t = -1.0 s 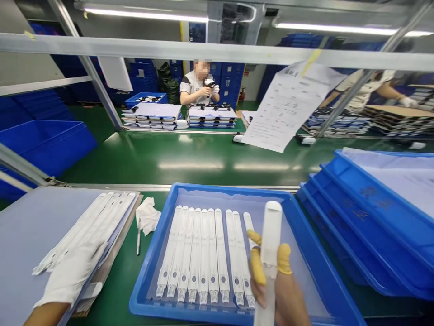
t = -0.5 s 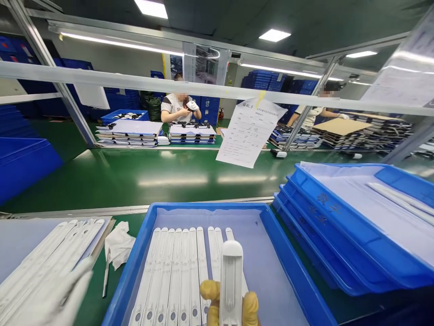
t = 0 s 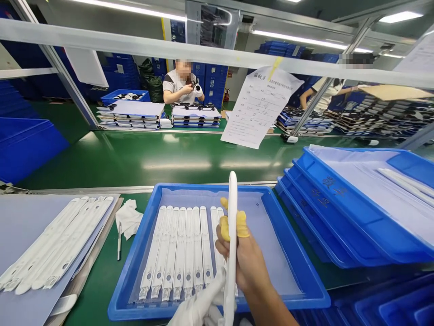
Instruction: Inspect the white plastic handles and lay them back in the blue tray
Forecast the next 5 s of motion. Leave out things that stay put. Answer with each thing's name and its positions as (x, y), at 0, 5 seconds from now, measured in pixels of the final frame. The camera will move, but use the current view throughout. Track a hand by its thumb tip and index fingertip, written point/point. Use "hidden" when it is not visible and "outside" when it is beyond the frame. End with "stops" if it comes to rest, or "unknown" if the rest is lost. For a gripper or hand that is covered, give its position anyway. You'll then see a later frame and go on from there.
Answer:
white plastic handle: (231, 249) (299, 244)
left hand: outside/(221, 273) (219, 282)/(223, 266)
right hand: (236, 207)/(219, 204) (280, 218)/(279, 211)

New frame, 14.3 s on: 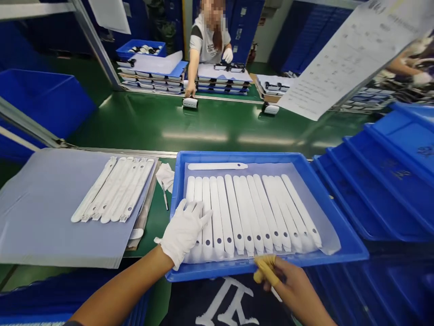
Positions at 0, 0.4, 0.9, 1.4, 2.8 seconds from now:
left hand: (199, 219)/(210, 212) (198, 221)/(208, 214) (252, 230)/(254, 223) unknown
right hand: (258, 262)/(253, 264) (232, 248)/(236, 249) (216, 260)/(227, 251) (285, 243)/(283, 244) (295, 240)/(290, 245)

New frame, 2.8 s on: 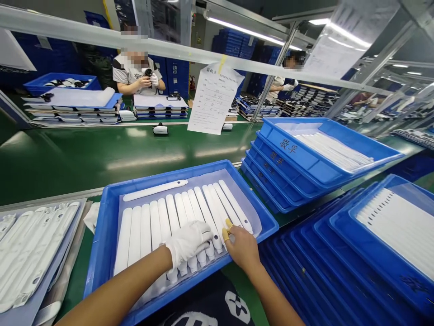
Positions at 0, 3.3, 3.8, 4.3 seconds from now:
white plastic handle: (155, 190) (159, 185) (139, 212) (211, 220)
white plastic handle: hidden (251, 169) (184, 181) (182, 183)
left hand: (208, 241)/(208, 240) (156, 191)/(152, 187) (116, 215)/(123, 212) (204, 199)/(205, 202)
right hand: (227, 230)/(225, 236) (269, 181)/(262, 173) (194, 181)/(195, 179) (220, 190)/(215, 188)

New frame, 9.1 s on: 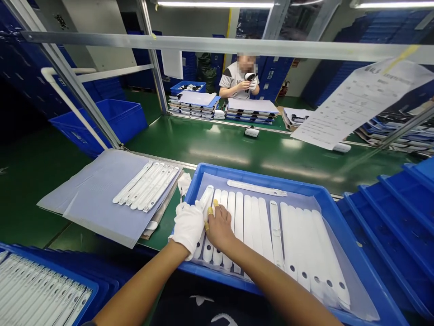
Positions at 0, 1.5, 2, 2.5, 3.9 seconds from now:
white plastic handle: (201, 216) (230, 245) (225, 240) (239, 248) (233, 227)
white plastic handle: (212, 222) hidden (262, 251) (254, 253) (252, 230)
left hand: (197, 215)/(200, 207) (229, 251)/(232, 253) (226, 236)/(237, 240) (237, 241)/(238, 221) (235, 223)/(237, 201)

